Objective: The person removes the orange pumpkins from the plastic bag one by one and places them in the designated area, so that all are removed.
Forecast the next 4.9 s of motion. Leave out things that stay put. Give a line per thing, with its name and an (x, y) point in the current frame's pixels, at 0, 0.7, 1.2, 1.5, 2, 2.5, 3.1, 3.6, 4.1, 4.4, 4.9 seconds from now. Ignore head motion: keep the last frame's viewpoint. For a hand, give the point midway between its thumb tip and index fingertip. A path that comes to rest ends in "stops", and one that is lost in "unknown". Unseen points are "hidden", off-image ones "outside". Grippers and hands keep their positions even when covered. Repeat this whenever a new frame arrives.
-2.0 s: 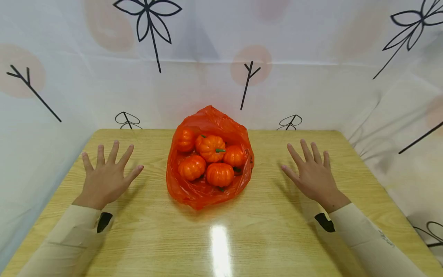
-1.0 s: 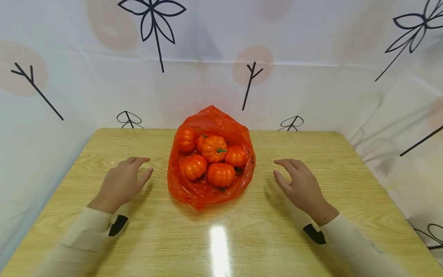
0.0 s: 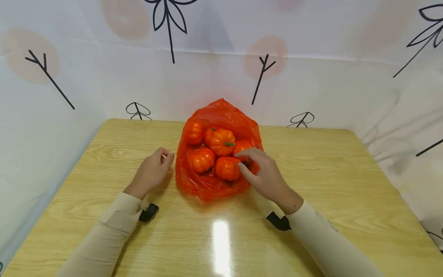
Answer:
small orange pumpkin: (228, 168) (228, 168) (228, 168) (232, 169) (233, 168) (234, 168) (236, 163) (245, 153) (257, 143) (268, 138) (276, 135)
left hand: (177, 157) (183, 165) (184, 171) stops
right hand: (243, 162) (238, 172) (240, 175) (242, 176) (239, 172) (239, 172) (242, 166) (252, 156) (268, 142) (279, 136) (287, 132)

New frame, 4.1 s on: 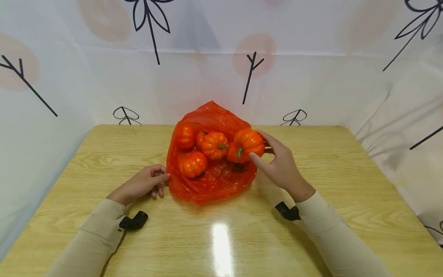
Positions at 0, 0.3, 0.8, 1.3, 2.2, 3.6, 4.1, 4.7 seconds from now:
small orange pumpkin: (248, 144) (260, 137) (268, 135) (270, 136) (270, 144) (272, 147) stops
right hand: (260, 142) (271, 135) (279, 131) (281, 131) (281, 137) (289, 140) stops

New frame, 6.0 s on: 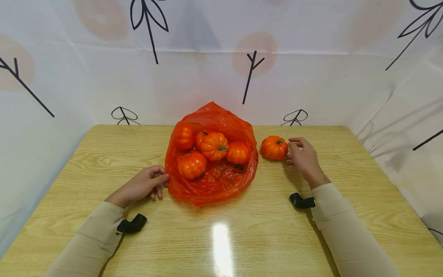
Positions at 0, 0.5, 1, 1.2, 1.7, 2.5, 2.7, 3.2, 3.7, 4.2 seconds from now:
right hand: (296, 139) (296, 136) (277, 140) (269, 142) (253, 141) (244, 151) (244, 153) (246, 153) stops

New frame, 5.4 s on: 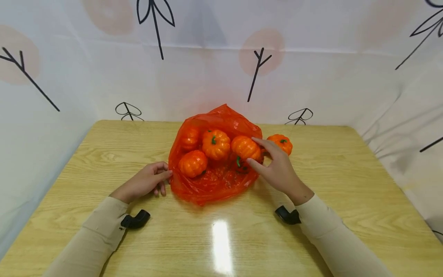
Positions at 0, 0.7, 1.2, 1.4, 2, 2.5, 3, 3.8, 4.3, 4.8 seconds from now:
small orange pumpkin: (246, 149) (256, 148) (269, 144) (276, 142) (296, 133) (305, 133) (308, 138) (308, 144) stops
right hand: (256, 150) (268, 150) (282, 142) (289, 138) (311, 130) (321, 130) (325, 133) (325, 137) stops

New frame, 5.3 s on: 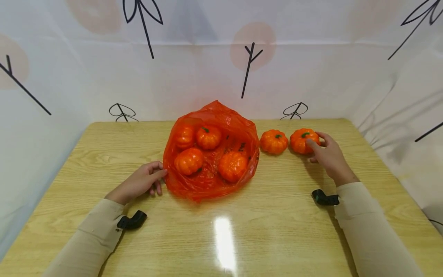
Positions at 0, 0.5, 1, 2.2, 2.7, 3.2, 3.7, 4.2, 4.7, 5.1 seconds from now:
right hand: (319, 134) (318, 137) (320, 135) (294, 137) (270, 149) (251, 156) (240, 165) (238, 170) (238, 174) (239, 174)

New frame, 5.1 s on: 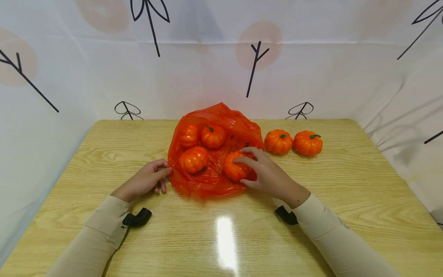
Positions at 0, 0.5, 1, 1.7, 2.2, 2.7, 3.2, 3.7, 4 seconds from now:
small orange pumpkin: (237, 166) (237, 166) (236, 162) (248, 151) (263, 151) (276, 150) (282, 153) (285, 156) (285, 157)
right hand: (243, 173) (243, 171) (244, 167) (258, 155) (274, 150) (289, 146) (295, 147) (299, 148) (299, 148)

